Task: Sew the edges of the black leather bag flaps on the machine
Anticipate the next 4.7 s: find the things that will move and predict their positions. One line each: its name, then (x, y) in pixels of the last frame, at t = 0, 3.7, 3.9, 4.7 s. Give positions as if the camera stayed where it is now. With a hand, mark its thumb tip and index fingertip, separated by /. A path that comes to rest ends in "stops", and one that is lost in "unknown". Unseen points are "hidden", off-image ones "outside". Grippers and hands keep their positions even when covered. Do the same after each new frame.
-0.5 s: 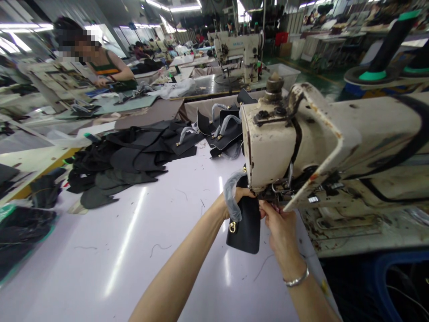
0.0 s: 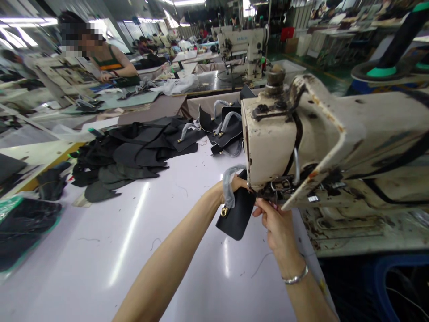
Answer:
black leather flap with wrapped handle: (237, 207) (247, 209) (247, 209) (254, 212)
left hand: (256, 187)/(253, 185) (256, 191)/(252, 185) (257, 195)/(255, 187) (257, 196)/(250, 193)
right hand: (256, 198)/(259, 209) (255, 201)/(261, 204) (254, 205)/(258, 206) (269, 206)/(273, 206)

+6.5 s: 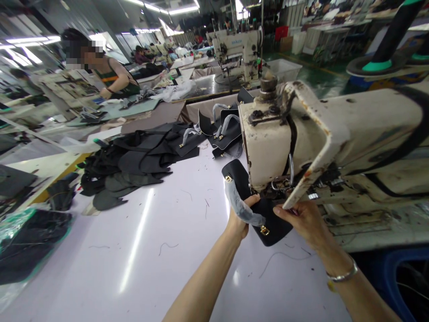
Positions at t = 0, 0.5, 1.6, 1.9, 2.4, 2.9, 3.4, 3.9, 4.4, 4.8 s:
black leather flap with wrapped handle: (255, 203) (254, 201) (250, 193) (249, 190) (248, 185) (242, 181) (236, 182) (227, 207) (232, 220) (226, 220)
pink thread snips: (294, 211) (288, 211) (282, 215) (282, 214) (282, 211) (270, 209) (270, 208) (277, 212) (279, 212) (282, 210)
left hand: (263, 195)/(258, 183) (261, 193)/(258, 183) (256, 182)/(255, 178) (255, 182)/(254, 181) (253, 178)/(252, 177) (250, 174)/(251, 173) (244, 175)/(245, 175) (236, 200)/(233, 201) (252, 244)/(252, 256) (258, 215)/(257, 198)
right hand: (275, 208)/(281, 219) (271, 209)/(287, 223) (263, 210)/(267, 228) (263, 208)/(268, 226) (262, 202)/(266, 217) (255, 199)/(268, 222) (256, 196)/(264, 218) (260, 202)/(272, 220) (265, 206)/(276, 222) (264, 206)/(270, 218)

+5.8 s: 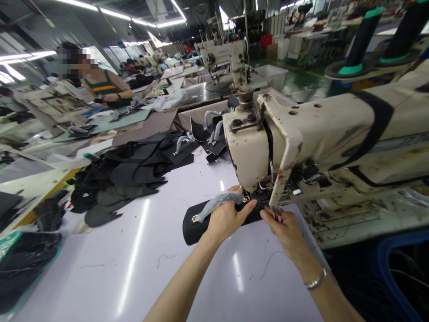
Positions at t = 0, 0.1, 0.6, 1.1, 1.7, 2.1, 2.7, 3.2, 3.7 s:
black leather flap with wrapped handle: (221, 216) (222, 217) (222, 217) (225, 215) (221, 209) (220, 212) (220, 234) (260, 258) (275, 252)
pink thread snips: (276, 216) (276, 217) (275, 215) (275, 213) (269, 213) (264, 210) (266, 210) (275, 211) (280, 208)
right hand: (261, 212)/(275, 227) (260, 212)/(273, 230) (260, 209)/(260, 222) (259, 203)/(255, 216) (256, 199)/(249, 212) (253, 198)/(254, 219) (252, 199)/(249, 210) (257, 201)/(257, 212) (259, 202)/(258, 205)

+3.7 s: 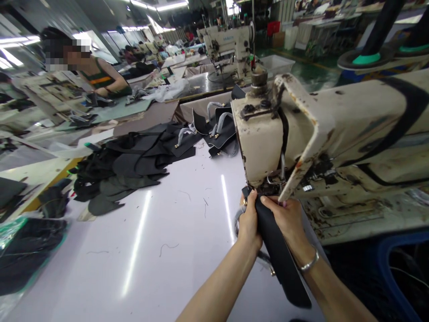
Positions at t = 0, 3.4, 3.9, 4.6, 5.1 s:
black leather flap with wrapped handle: (276, 246) (205, 199) stops
black leather flap with wrapped handle: hidden outside (377, 316) (232, 251) (236, 195)
pink thread snips: (284, 203) hidden outside (302, 256) (277, 221)
right hand: (262, 197)/(261, 200) outside outside (259, 258)/(253, 251) (259, 214)/(260, 231)

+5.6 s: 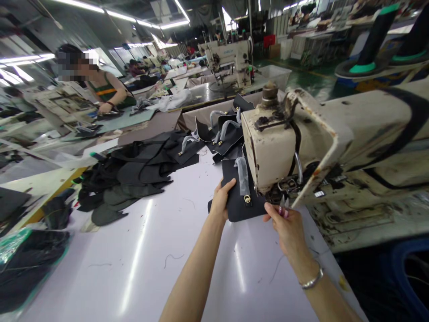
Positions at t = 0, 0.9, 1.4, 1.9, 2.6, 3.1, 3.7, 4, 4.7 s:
black leather flap with wrapped handle: (210, 207) (210, 207) (210, 207) (210, 207) (210, 207) (210, 207) (210, 207) (210, 207) (243, 197)
black leather flap with wrapped handle: (243, 191) (243, 188) (241, 187) (238, 187) (232, 196) (237, 226) (243, 228) (243, 225) (244, 221)
pink thread snips: (284, 207) (283, 208) (284, 207) (281, 208) (278, 208) (285, 213) (288, 216) (288, 212) (267, 216)
left hand: (238, 182)/(236, 176) (246, 187)/(244, 182) (246, 185)/(244, 182) (243, 186)/(242, 183) (236, 195)/(232, 189) (247, 225)/(234, 221) (252, 225)/(248, 227) (256, 224)/(260, 238) (244, 183)/(247, 181)

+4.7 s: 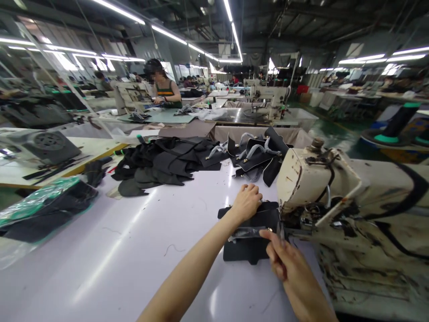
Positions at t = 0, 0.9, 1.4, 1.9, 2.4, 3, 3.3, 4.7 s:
black leather flap with wrapped handle: (255, 214) (240, 193) (233, 201) (267, 159) hidden hidden hidden hidden
pink thread snips: (282, 233) (262, 221) (259, 229) (301, 256) (303, 253) (305, 256) (304, 258) (297, 258)
left hand: (260, 201)/(262, 200) (246, 185)/(243, 185) (243, 177)/(240, 176) (262, 176)/(262, 166) (277, 259)/(289, 271) (277, 251)/(280, 263) (277, 251)/(279, 263) (281, 249)/(281, 262)
right hand: (273, 235)/(262, 235) (262, 209)/(258, 211) (262, 221)/(251, 223) (289, 251)/(280, 253) (290, 246)/(284, 244) (285, 248)/(285, 263) (287, 256)/(284, 265) (284, 247)/(284, 264)

